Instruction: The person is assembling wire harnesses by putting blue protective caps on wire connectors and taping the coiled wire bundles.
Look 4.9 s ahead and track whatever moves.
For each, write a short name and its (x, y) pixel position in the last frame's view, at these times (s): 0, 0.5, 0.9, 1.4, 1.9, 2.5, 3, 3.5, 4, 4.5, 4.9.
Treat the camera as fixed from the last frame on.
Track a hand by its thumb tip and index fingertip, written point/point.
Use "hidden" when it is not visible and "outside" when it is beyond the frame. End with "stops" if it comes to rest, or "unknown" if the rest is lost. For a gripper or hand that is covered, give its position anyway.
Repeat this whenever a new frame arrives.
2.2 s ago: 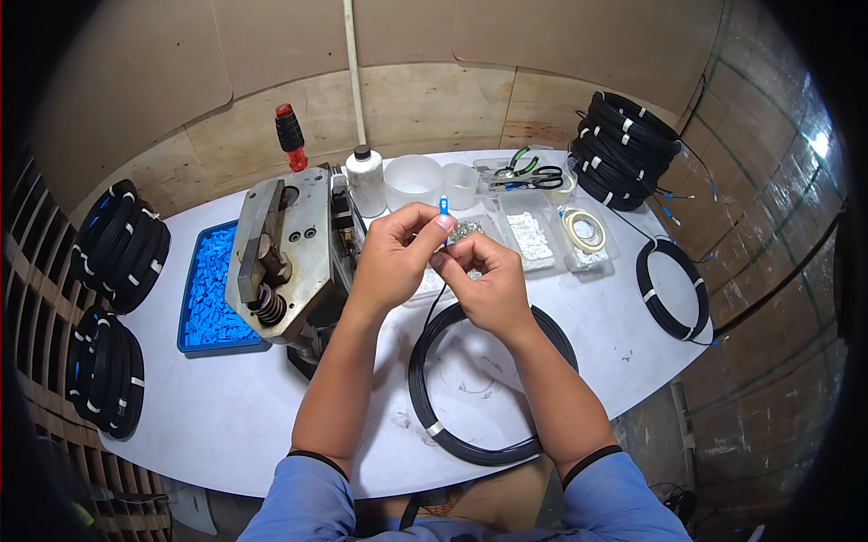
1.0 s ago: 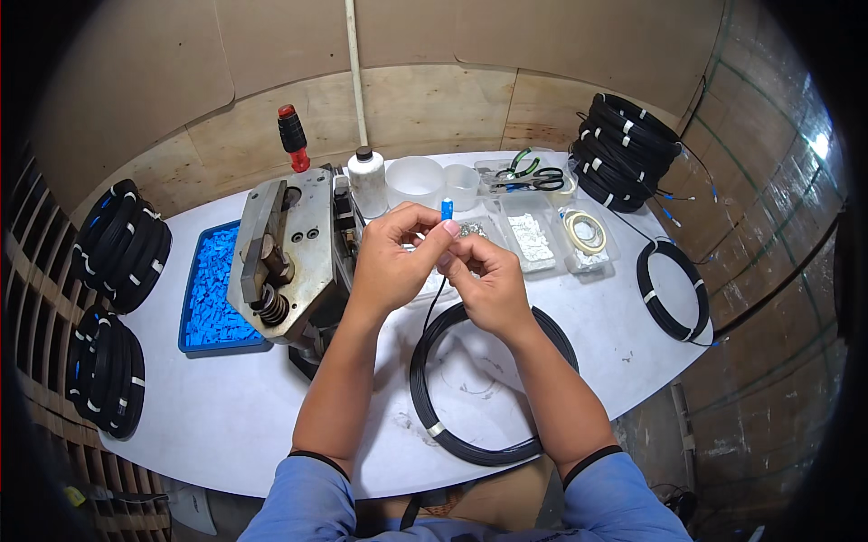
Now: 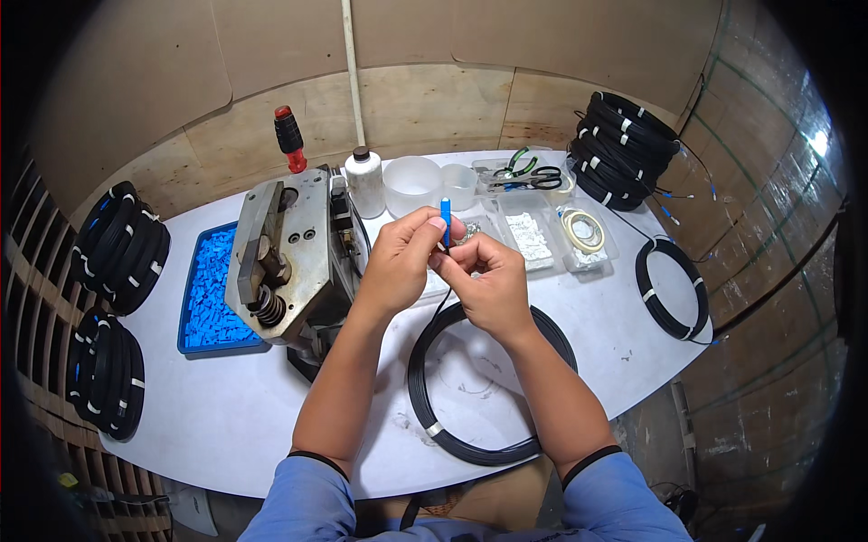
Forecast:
small clear dust cap: hidden hidden hidden hidden hidden hidden (441, 227) (428, 207) (427, 210) (444, 201) (441, 204)
left hand: (440, 221)/(456, 233) (439, 220)/(455, 232) (446, 221)/(458, 232) (434, 254)/(436, 252) (435, 292)/(434, 287) (425, 286)/(425, 284) (436, 233)/(434, 229) (419, 215)/(412, 204) (415, 214)/(418, 207) (440, 223)/(435, 187) (439, 228)/(438, 198)
right hand: (436, 258)/(449, 268) (435, 258)/(450, 268) (439, 256)/(448, 265) (448, 247)/(453, 256) (446, 248)/(454, 259) (442, 250)/(449, 257) (446, 246)/(442, 246) (447, 255)/(444, 258) stops

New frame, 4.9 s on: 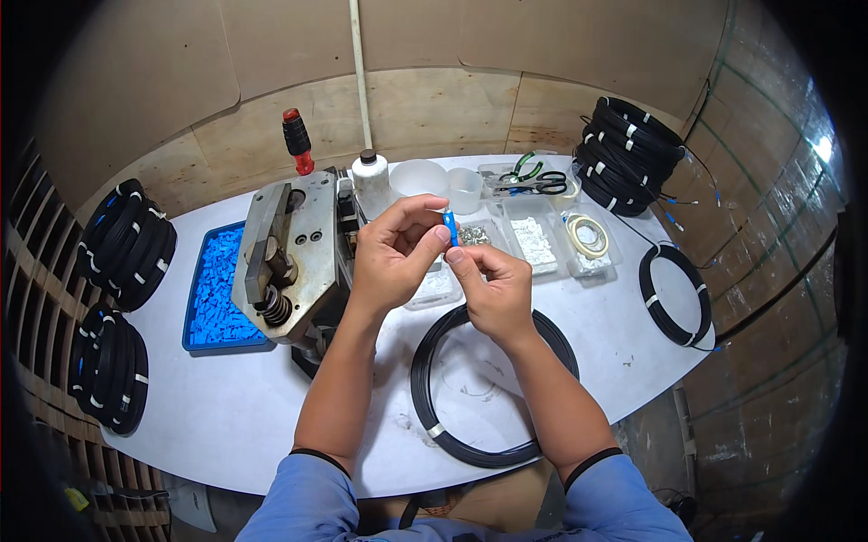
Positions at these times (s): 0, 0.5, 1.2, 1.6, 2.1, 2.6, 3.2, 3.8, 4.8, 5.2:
left hand: (444, 232)/(444, 203) (446, 225)/(432, 186) (445, 224)/(433, 194) (444, 222)/(432, 197) (449, 227)/(448, 211) (454, 232)/(446, 213) (441, 225)/(444, 200) (433, 220)/(450, 220) stops

